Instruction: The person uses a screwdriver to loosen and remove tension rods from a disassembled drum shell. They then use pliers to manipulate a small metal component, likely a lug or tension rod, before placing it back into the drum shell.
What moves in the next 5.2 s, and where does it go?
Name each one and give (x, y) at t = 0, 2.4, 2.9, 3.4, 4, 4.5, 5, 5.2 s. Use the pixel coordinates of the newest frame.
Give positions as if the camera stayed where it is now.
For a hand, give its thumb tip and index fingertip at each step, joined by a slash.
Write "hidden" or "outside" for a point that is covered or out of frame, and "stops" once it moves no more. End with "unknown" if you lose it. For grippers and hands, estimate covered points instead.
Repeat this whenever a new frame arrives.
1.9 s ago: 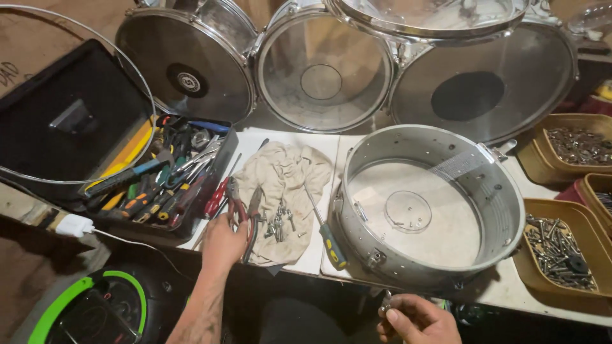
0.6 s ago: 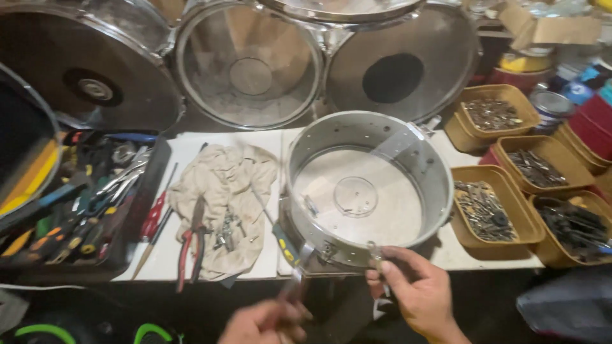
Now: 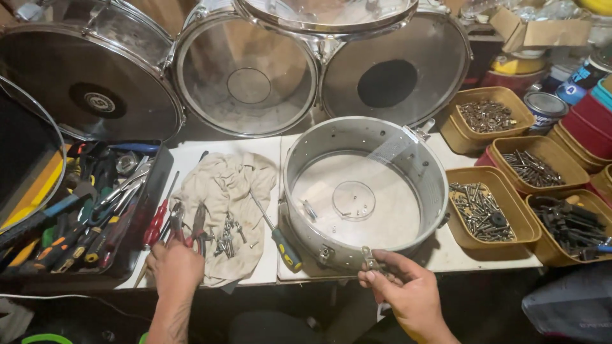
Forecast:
green and yellow screwdriver: (274, 232) (331, 278) (331, 277) (330, 277) (325, 275) (321, 273) (316, 272) (315, 269)
small chrome drum fitting: (370, 262) (372, 209) stops
left hand: (189, 248)/(177, 242) (314, 325)/(316, 309) (310, 327)/(321, 317) (303, 320)/(311, 304) unknown
right hand: (369, 276)/(372, 256) (369, 217)/(369, 208) stops

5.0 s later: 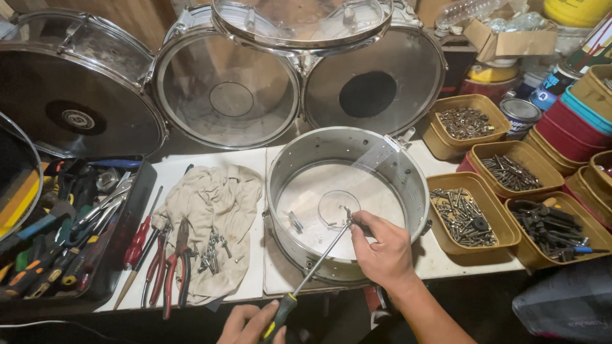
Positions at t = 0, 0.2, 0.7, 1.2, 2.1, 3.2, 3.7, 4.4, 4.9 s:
green and yellow screwdriver: (301, 285) (300, 281) (300, 279) (295, 282) (290, 276) (300, 277) (304, 275) (162, 266) (133, 251)
small chrome drum fitting: (353, 221) (354, 218) (359, 224) (357, 227) (358, 229) (361, 225) (362, 212) (362, 217) (333, 238)
left hand: (280, 324)/(278, 303) (275, 323)/(279, 299) (280, 320)/(282, 295) (266, 314)/(271, 296) (273, 310)/(270, 289) (273, 298)/(280, 294) (289, 310)/(282, 290) (170, 284)/(154, 287) (155, 280)/(144, 273)
right hand: (355, 227)/(354, 217) (355, 225)/(356, 216) (365, 222)/(359, 216) (361, 224)/(354, 221) (358, 222)/(355, 225) (362, 218)/(357, 220) (365, 214)/(360, 205) (363, 217)/(365, 209) (336, 244)/(332, 225)

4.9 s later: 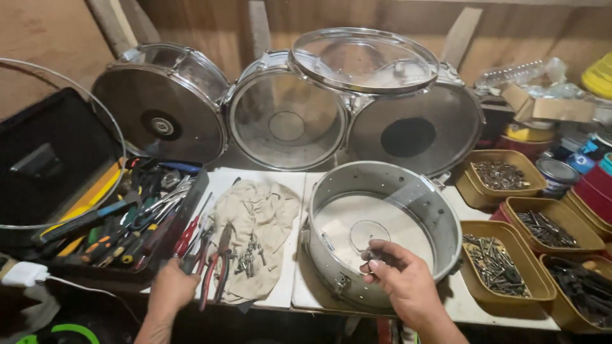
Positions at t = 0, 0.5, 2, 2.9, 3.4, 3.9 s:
green and yellow screwdriver: (184, 245) (171, 231) (315, 293) (276, 269) (269, 262) (285, 266)
red-handled slip-joint pliers: (200, 254) (191, 255) (344, 296) (356, 326) (397, 324) (392, 322)
small chrome drum fitting: (370, 258) (370, 263) (330, 310) (307, 323) (298, 311) (312, 317)
left hand: (198, 274)/(188, 267) (184, 268)/(171, 262) (333, 321)/(323, 310) (300, 300)/(301, 305) (292, 294)/(293, 299) (306, 305)/(307, 302)
right hand: (372, 263)/(369, 246) (370, 269)/(367, 254) (337, 318)/(328, 316) (359, 330)/(336, 323) outside/(378, 319) outside

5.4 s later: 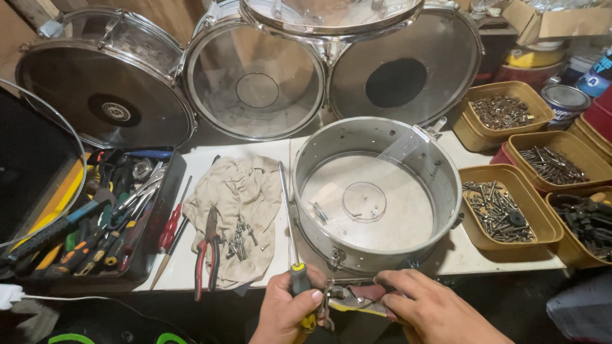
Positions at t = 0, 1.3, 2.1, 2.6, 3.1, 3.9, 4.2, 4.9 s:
green and yellow screwdriver: (295, 251) (311, 276) (304, 266) (297, 255) (291, 253) (293, 263) (288, 261) (277, 254)
red-handled slip-joint pliers: (371, 299) (433, 239) (431, 248) (426, 251) (420, 256) (419, 252) (414, 246) (403, 223)
small chrome drum fitting: (329, 298) (394, 232) (392, 241) (389, 247) (385, 255) (384, 251) (378, 247) (363, 223)
left hand: (320, 291)/(321, 290) (286, 303)/(286, 277) (278, 290)/(280, 265) (263, 265)/(270, 263) (260, 257)/(263, 256) (266, 270)/(263, 264) (259, 269)/(259, 264) (249, 250)/(249, 272)
right hand: (399, 314)/(384, 304) (452, 249)/(440, 245) (460, 257)/(441, 255) (461, 263)/(431, 252) (450, 266)/(423, 258) (451, 259)/(428, 253) (440, 254)/(427, 251) (428, 234)/(416, 235)

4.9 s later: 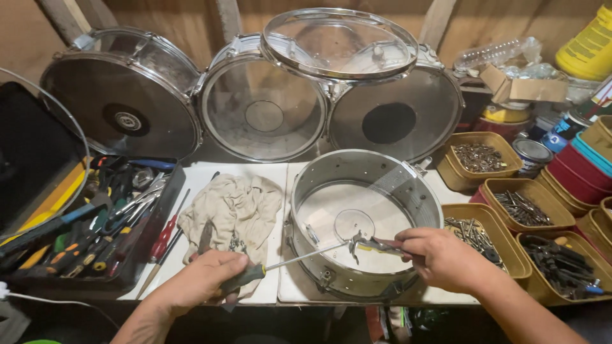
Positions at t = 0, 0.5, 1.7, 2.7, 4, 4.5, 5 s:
green and yellow screwdriver: (277, 265) (233, 235) (195, 244) stops
red-handled slip-joint pliers: (392, 247) (355, 235) (330, 296) (291, 293) (277, 263) stops
small chrome drum fitting: (356, 245) (316, 227) (287, 278) (238, 283) (291, 296) stops
left hand: (249, 261)/(247, 283) (233, 263)/(225, 247) (279, 279)/(285, 262) (242, 270)/(243, 267) (283, 284)/(284, 283) (283, 284)/(286, 288) (290, 287)/(291, 294)
right hand: (415, 259)/(404, 259) (380, 250)/(368, 254) (354, 324)/(341, 325) (299, 316)/(300, 315) (292, 282)/(292, 284) (296, 286)/(295, 282) (298, 289)/(298, 286)

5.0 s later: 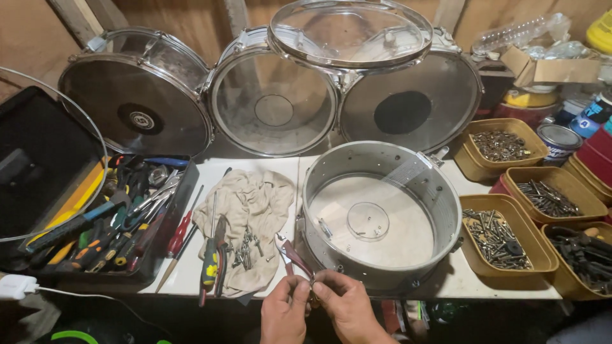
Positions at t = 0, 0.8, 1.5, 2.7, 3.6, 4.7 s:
small chrome drum fitting: (312, 291) (318, 292) (325, 297) stops
left hand: (306, 284)/(308, 290) (313, 283)/(316, 283) (320, 295)/(322, 292) (311, 288)/(316, 304) (318, 292)/(319, 290) (316, 291)/(317, 294)
right hand: (314, 286)/(314, 282) (323, 285)/(317, 281) (329, 287)/(326, 291) (326, 294)/(322, 288) (328, 287)/(325, 288) (325, 294)/(326, 293)

